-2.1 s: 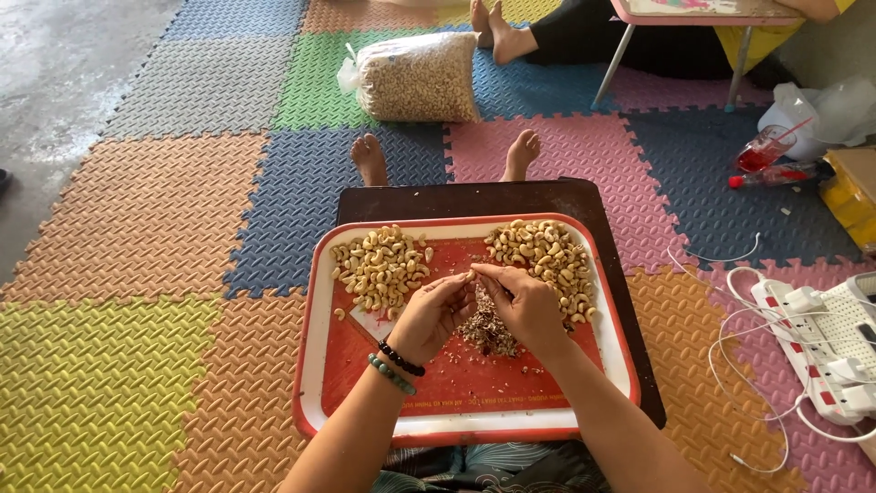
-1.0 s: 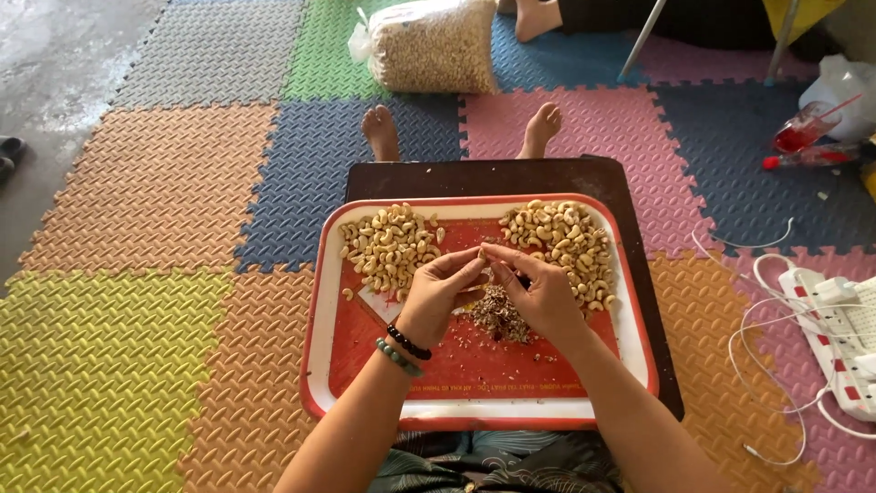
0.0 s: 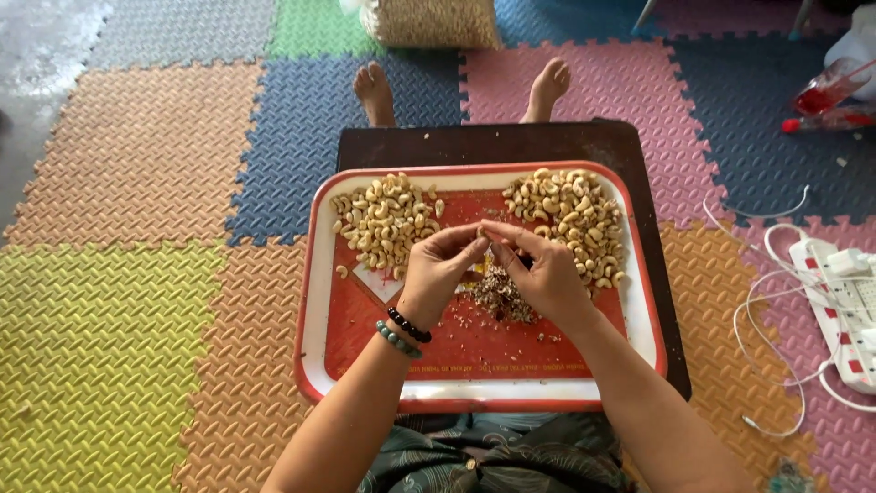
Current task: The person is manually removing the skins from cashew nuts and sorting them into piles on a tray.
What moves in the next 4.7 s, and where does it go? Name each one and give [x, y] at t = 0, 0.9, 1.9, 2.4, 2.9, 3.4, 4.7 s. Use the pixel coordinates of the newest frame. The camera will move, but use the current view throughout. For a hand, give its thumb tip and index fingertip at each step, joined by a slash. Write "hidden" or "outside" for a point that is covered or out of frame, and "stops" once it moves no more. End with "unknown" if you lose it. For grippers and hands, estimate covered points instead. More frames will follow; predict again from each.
small dark-handled peeling knife: [517, 253] [516, 258] [520, 256] [519, 253] [519, 251] hidden [550, 275]
right hand: [492, 247]/[481, 227] [495, 246]/[486, 235] [491, 248]/[484, 231] [494, 246]/[485, 227] [495, 241]/[485, 224] [494, 246]/[486, 231] [543, 285]/[528, 233]

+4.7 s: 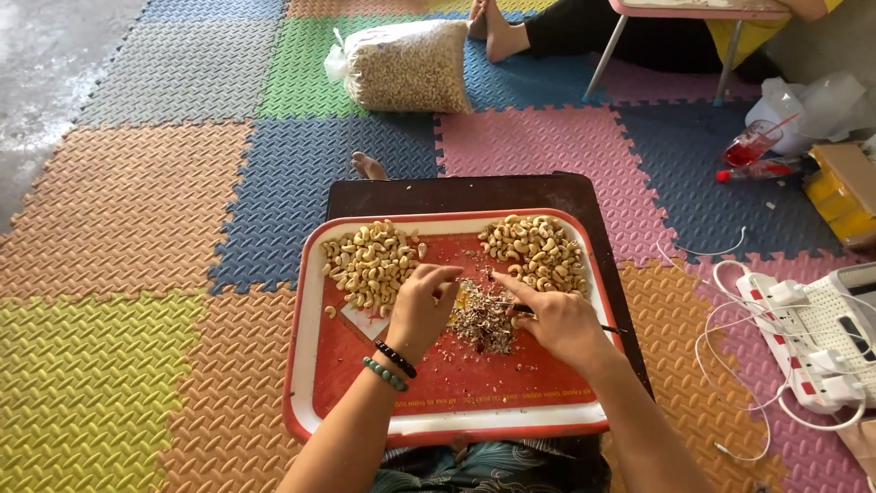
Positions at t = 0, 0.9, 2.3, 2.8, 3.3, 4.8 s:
small dark-handled peeling knife: [527, 310] [498, 266] [486, 291] [495, 278] [509, 272] [495, 288]
left hand: [455, 285]/[461, 271] [444, 269]/[445, 254] [455, 278]/[452, 259] [452, 276]/[448, 257] [461, 279]/[451, 258] [442, 270]/[444, 259]
right hand: [521, 319]/[505, 270] [480, 256]/[479, 230] [465, 281]/[458, 272] [479, 270]/[472, 262] [488, 264]/[480, 244] [468, 282]/[458, 269]

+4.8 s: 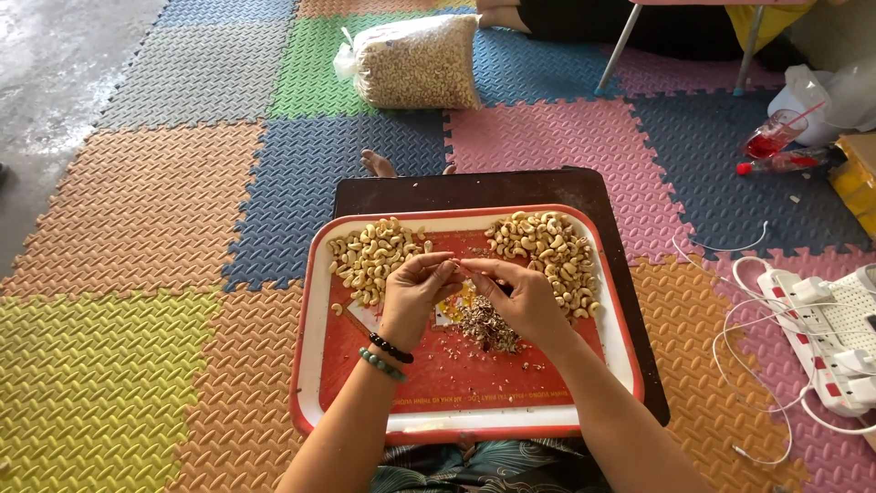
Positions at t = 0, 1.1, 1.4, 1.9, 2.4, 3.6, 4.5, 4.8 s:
left hand: [446, 266]/[449, 255] [447, 266]/[451, 256] [447, 268]/[451, 259] [449, 270]/[454, 262] [448, 267]/[452, 257] [460, 277]/[457, 258] stops

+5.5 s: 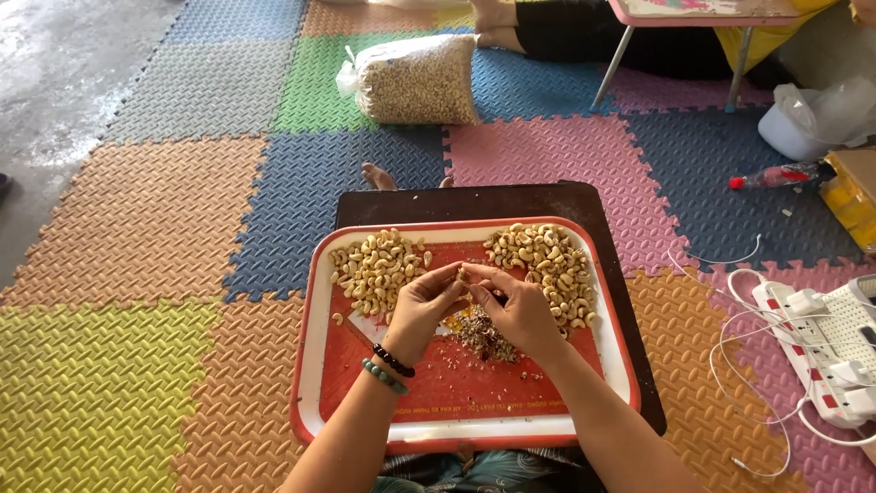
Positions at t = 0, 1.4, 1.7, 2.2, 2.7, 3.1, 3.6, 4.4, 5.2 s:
left hand: [461, 285]/[459, 264] [460, 285]/[462, 270] [447, 276]/[459, 266] [446, 273]/[455, 265] [456, 282]/[458, 260] [459, 284]/[460, 262] stops

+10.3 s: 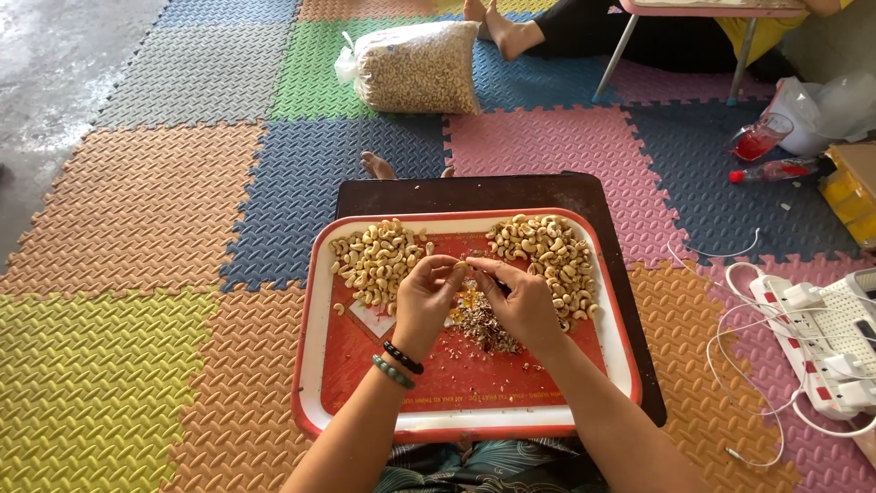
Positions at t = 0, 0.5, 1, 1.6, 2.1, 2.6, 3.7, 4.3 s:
small dark-handled peeling knife: [498, 283] [496, 286] [503, 282] [550, 255] [513, 267] [511, 277] [498, 288] [499, 282]
cashew nut: [463, 264] [461, 261] [467, 265] [418, 256] hidden hidden hidden hidden
cashew nut: hidden hidden hidden hidden [489, 266] [460, 270] stops
left hand: [463, 270]/[458, 264] [454, 265]/[459, 266] [461, 269]/[467, 267] [425, 255]/[421, 250] [464, 281]/[467, 263] [454, 267]/[461, 260] [458, 272]/[464, 258] [462, 271]/[466, 256]
right hand: [475, 273]/[466, 264] [475, 275]/[467, 264] [480, 270]/[473, 262] [535, 252]/[536, 213] [490, 271]/[501, 221] [487, 268]/[477, 248] [476, 277]/[467, 265] [473, 279]/[466, 260]

